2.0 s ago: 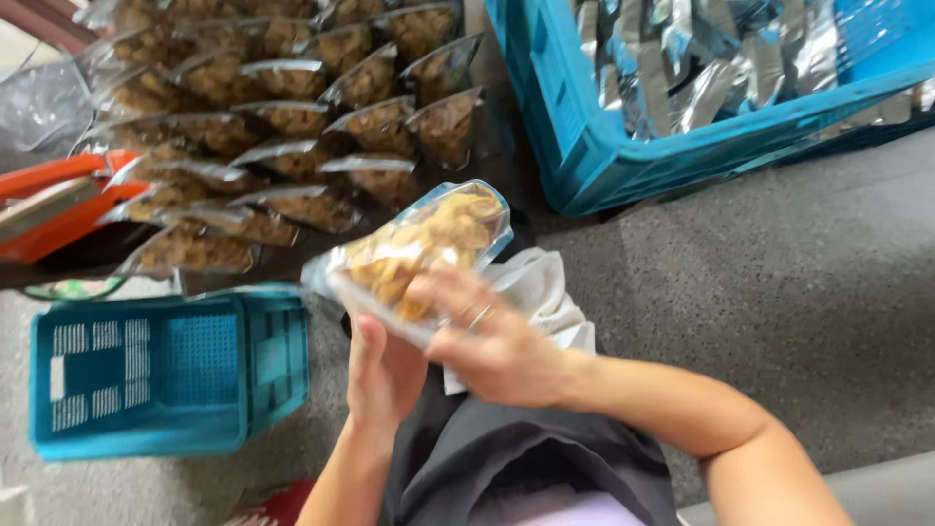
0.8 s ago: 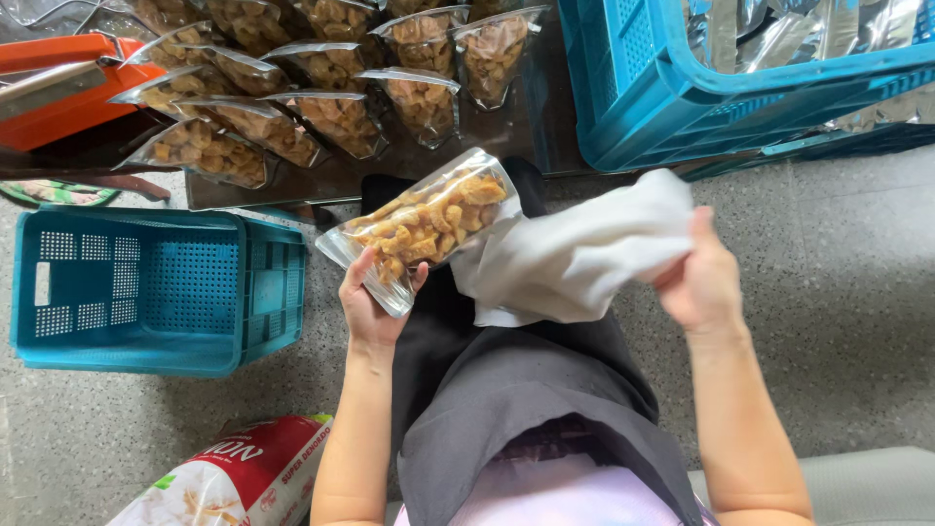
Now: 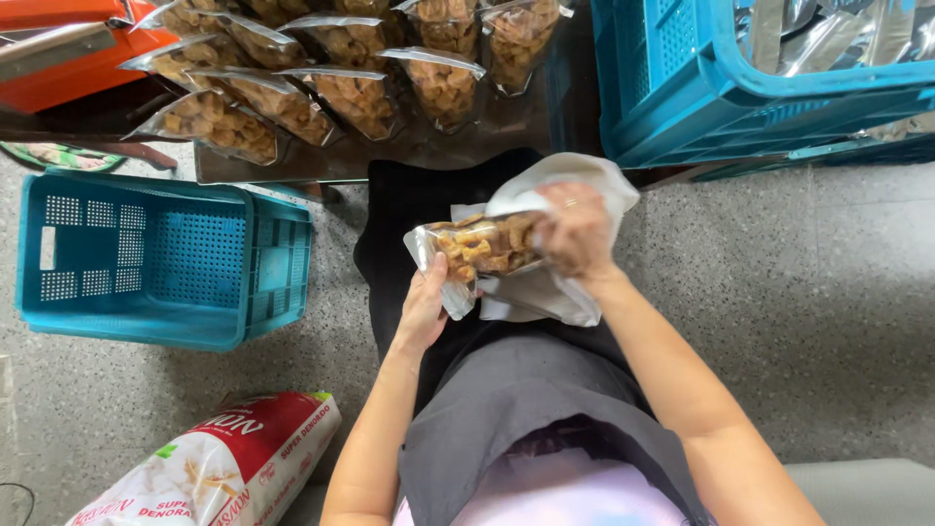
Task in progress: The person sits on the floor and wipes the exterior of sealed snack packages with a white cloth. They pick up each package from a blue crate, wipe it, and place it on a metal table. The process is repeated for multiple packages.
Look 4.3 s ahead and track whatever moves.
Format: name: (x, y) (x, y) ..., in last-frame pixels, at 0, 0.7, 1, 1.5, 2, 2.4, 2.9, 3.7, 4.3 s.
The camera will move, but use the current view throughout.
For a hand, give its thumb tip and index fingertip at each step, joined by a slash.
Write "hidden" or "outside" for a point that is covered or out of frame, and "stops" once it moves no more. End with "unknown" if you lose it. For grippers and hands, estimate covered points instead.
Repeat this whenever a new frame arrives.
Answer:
white cloth: (562, 234) (553, 219) (593, 258) (563, 250) (591, 231) (558, 250) (556, 229) (583, 238) (609, 258)
clear and foil snack pouch: (482, 248) (477, 257) (515, 224) (494, 270) (522, 266) (484, 261) (497, 279) (530, 264) (502, 249)
left hand: (439, 255)/(455, 243) (456, 257)/(472, 249) (464, 239)/(469, 217) (472, 307)/(473, 301) (487, 283)/(484, 287) (478, 275)/(475, 281) (485, 286)/(484, 291) (478, 282)/(479, 284) (552, 244)/(591, 221)
right hand: (544, 211)/(539, 195) (494, 244)/(494, 214) (682, 192)/(664, 181) (481, 306)/(468, 263) (623, 236)/(591, 240) (520, 312)/(509, 275) (509, 268)/(505, 254) (589, 250)/(589, 242) (650, 224)/(613, 235)

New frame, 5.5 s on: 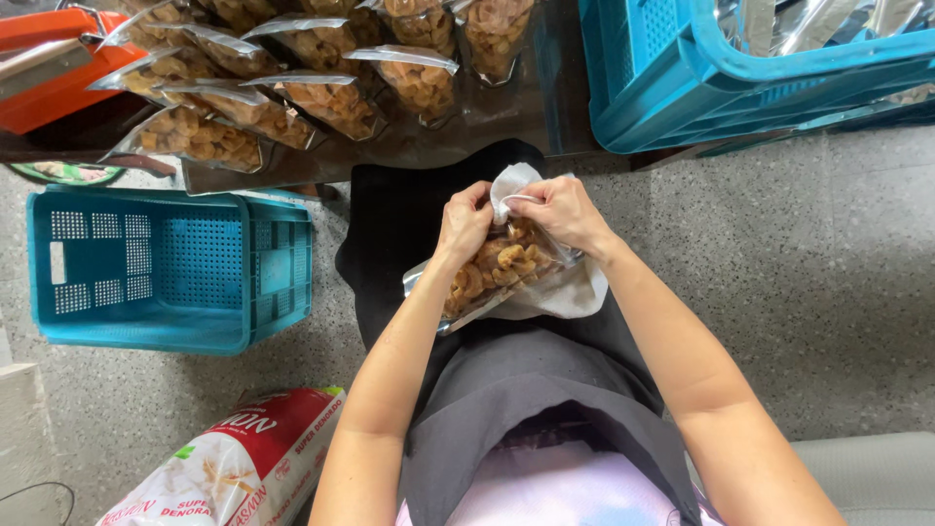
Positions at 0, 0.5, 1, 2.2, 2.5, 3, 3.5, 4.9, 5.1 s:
white cloth: (562, 278) (611, 235) (580, 252) (573, 267) (573, 267) (566, 279) (566, 279) (556, 288) (556, 288)
left hand: (498, 202)/(503, 191) (531, 196)/(504, 187) (531, 204)/(518, 200) (527, 199)/(518, 197) (525, 200)/(519, 196) (525, 197)/(519, 195) (529, 209)/(522, 193) (503, 201)/(507, 192) (503, 204)/(507, 197)
right hand: (514, 205)/(513, 203) (698, 198)/(668, 190) (598, 206)/(586, 207) (564, 207)/(561, 200) (564, 207)/(569, 186) (537, 215)/(541, 213) (531, 222)/(540, 219) (523, 216)/(536, 208) (516, 217)/(530, 206)

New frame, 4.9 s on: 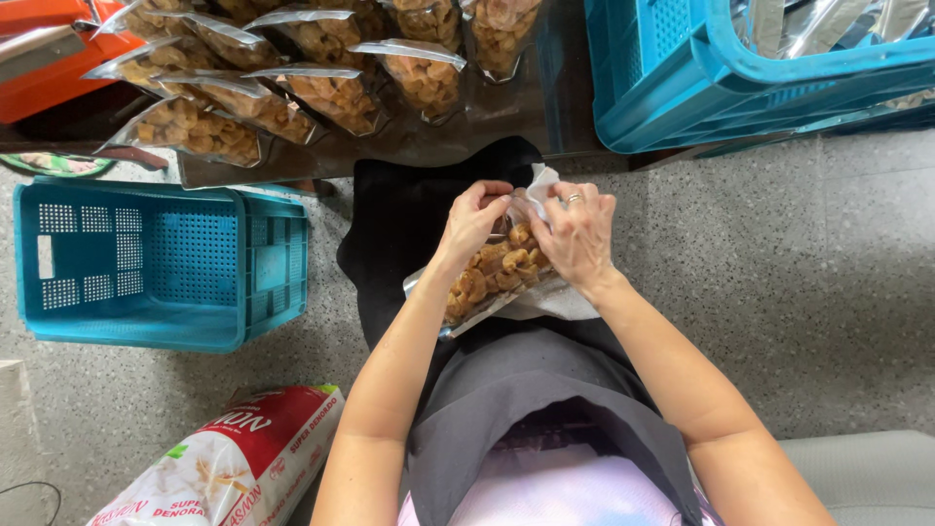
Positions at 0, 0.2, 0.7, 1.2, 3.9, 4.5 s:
white cloth: (560, 285) (559, 284) (578, 278) (578, 279) (712, 144) (533, 267)
clear and foil snack pouch: (492, 270) (492, 273) (497, 274) (496, 270) (517, 78) (517, 78)
clear and foil snack pouch: hidden hidden hidden hidden outside (401, 226)
left hand: (508, 195)/(511, 187) (508, 199)/(512, 192) (516, 196)/(516, 196) (518, 196)/(518, 195) (718, 192)/outside (370, 247)/(350, 217)
right hand: (528, 211)/(541, 204) (521, 212)/(535, 201) (535, 231)/(537, 222) (536, 227)/(533, 219) outside (534, 220)/(528, 204)

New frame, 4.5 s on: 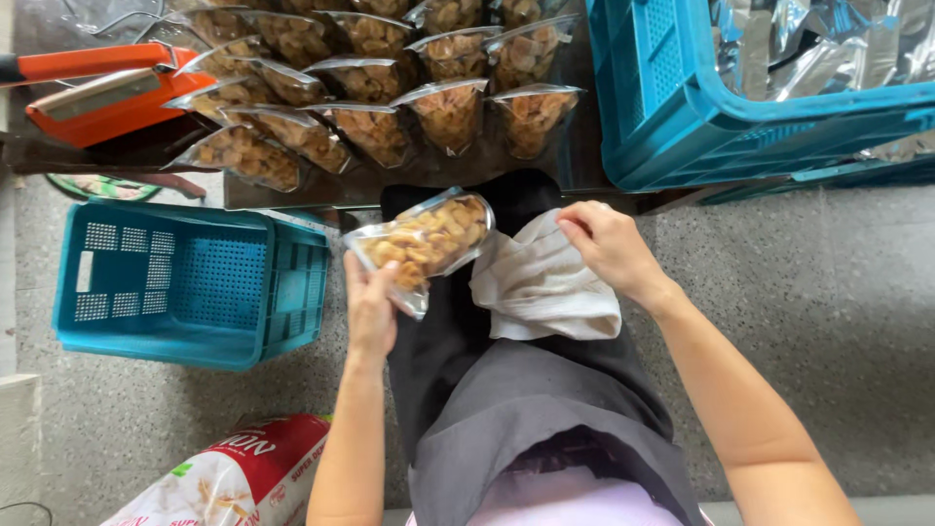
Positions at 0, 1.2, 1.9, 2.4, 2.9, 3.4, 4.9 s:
white cloth: (544, 281) (553, 242) (646, 266) (573, 256) (565, 254) (577, 292) (538, 242)
clear and foil snack pouch: (424, 244) (464, 259) (518, 249) (498, 263) (493, 248) (514, 259) (470, 290)
left hand: (395, 261)/(378, 235) (473, 264)/(474, 244) (469, 260)/(477, 256) (469, 270)/(482, 268) (465, 275)/(477, 268) (465, 267)/(473, 260) (469, 292)/(463, 296)
right hand: (545, 239)/(539, 225) (504, 308)/(487, 263) (750, 238)/(677, 227) (546, 242)/(551, 220) (522, 302)/(503, 268) (597, 221)/(595, 210) (485, 316)/(470, 259)

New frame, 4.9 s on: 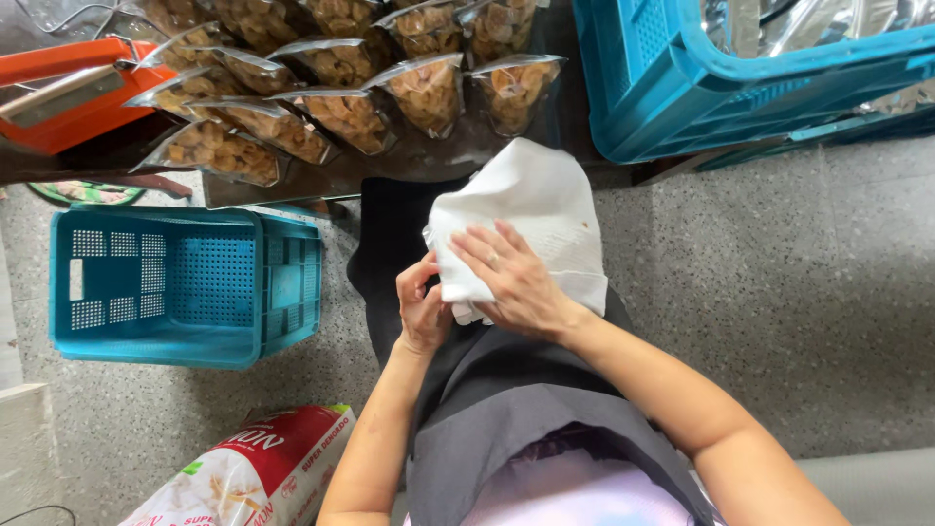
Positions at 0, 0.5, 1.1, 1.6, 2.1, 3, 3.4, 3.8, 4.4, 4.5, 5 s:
white cloth: (526, 226) (535, 248) (620, 233) (572, 270) (565, 273) (598, 251) (596, 252) (594, 253) (582, 268) stops
clear and foil snack pouch: (460, 278) (482, 263) (510, 288) (509, 273) (505, 257) (513, 254) stops
left hand: (459, 279)/(453, 284) (453, 277)/(454, 280) (541, 253)/(558, 240) (524, 212)/(529, 204) (509, 191)/(509, 185) (550, 197)/(534, 196) (553, 198)/(536, 195) (551, 198)/(539, 197) (549, 197)/(545, 199) (548, 198)/(546, 197) (549, 201)/(543, 186)
right hand: (475, 304)/(457, 247) (525, 243)/(522, 222) (677, 221)/(639, 200) (574, 242)/(559, 232) (584, 271)/(570, 260) (661, 187)/(619, 184) (645, 196)/(614, 193) (635, 201)/(606, 198) (575, 220)/(573, 215) (571, 219)/(569, 214) (564, 222)/(561, 218)

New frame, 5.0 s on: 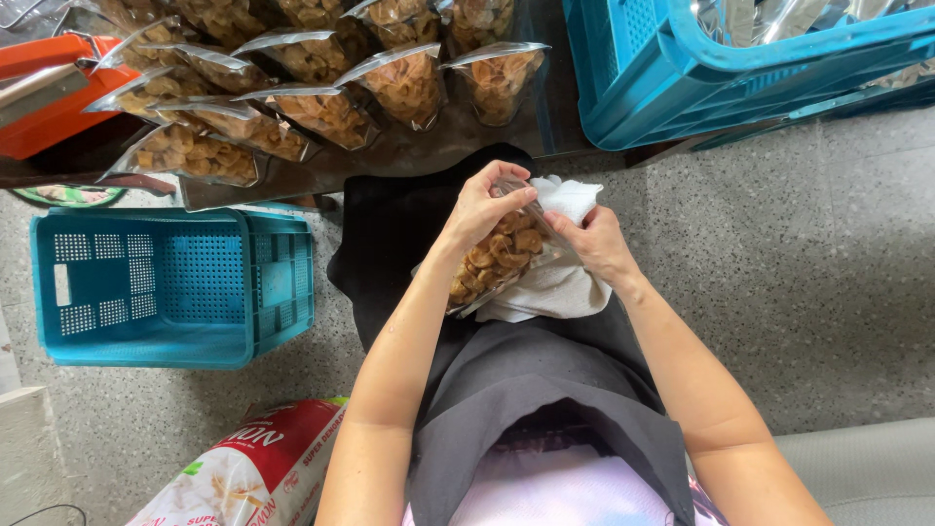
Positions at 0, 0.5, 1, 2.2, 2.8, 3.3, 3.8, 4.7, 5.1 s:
white cloth: (562, 263) (562, 267) (565, 267) (572, 250) (555, 281) (559, 275) (561, 268) stops
left hand: (533, 195)/(527, 180) (539, 198)/(529, 179) (540, 198)/(529, 180) (533, 197)/(526, 167) (519, 192)/(514, 167) (508, 187)/(511, 186) (512, 178)/(514, 182) (506, 181)/(511, 184) (502, 176)/(506, 182)
right hand: (550, 216)/(547, 211) (554, 211)/(547, 207) (551, 203)/(544, 202) (583, 182)/(576, 187) (537, 205)/(545, 188) (519, 203)/(533, 177) (521, 202)/(524, 192) (513, 201)/(522, 168) (542, 223)/(553, 215)

